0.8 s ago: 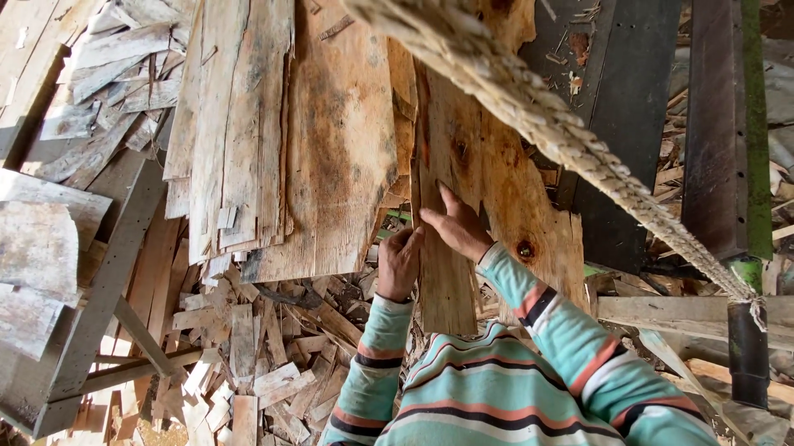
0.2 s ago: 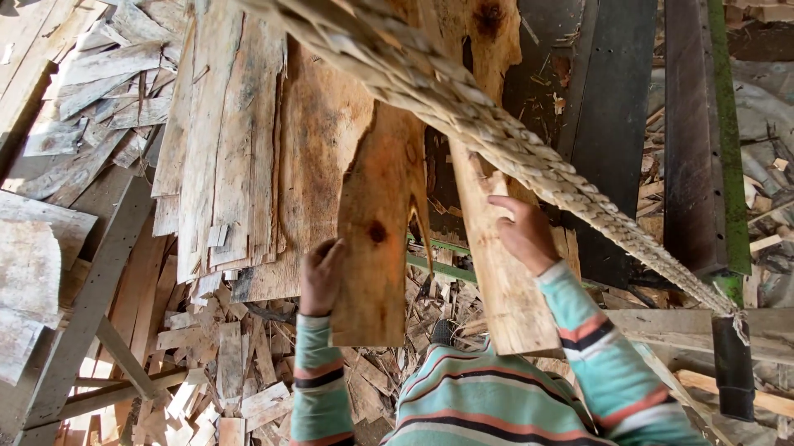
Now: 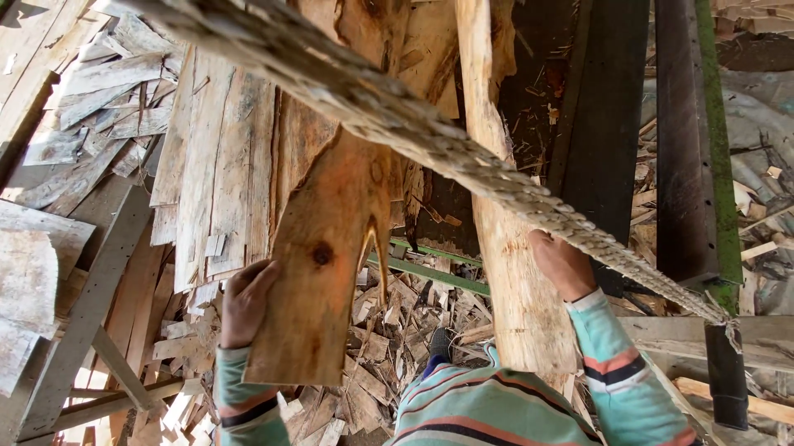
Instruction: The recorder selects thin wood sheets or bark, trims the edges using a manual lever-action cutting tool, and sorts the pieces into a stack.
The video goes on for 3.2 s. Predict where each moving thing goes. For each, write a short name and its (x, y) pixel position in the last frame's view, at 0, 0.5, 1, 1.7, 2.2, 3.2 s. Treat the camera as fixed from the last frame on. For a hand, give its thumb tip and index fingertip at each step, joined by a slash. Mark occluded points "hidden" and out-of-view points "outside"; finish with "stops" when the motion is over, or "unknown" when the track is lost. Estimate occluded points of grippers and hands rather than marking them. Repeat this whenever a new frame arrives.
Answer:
forked wood sheet with dark knots: (337, 186) (369, 152) stops
broad tan wood sheet with one knot: (502, 217) (416, 144) (445, 160) (460, 184) (461, 188) (430, 172)
narrow wavy-edged wood sheet with two knots: (504, 56) (504, 56) (490, 171) (548, 193) (548, 204) (539, 195)
left hand: (272, 268)/(281, 262) (397, 292)/(373, 270) (411, 287)/(410, 273) (417, 302)/(419, 297) (411, 301)/(410, 297) (369, 273)/(382, 266)
right hand: (537, 231)/(535, 234) (461, 285)/(474, 246) (537, 343)/(547, 344) (626, 370)/(614, 376) (623, 376)/(626, 395) (609, 373)/(604, 372)

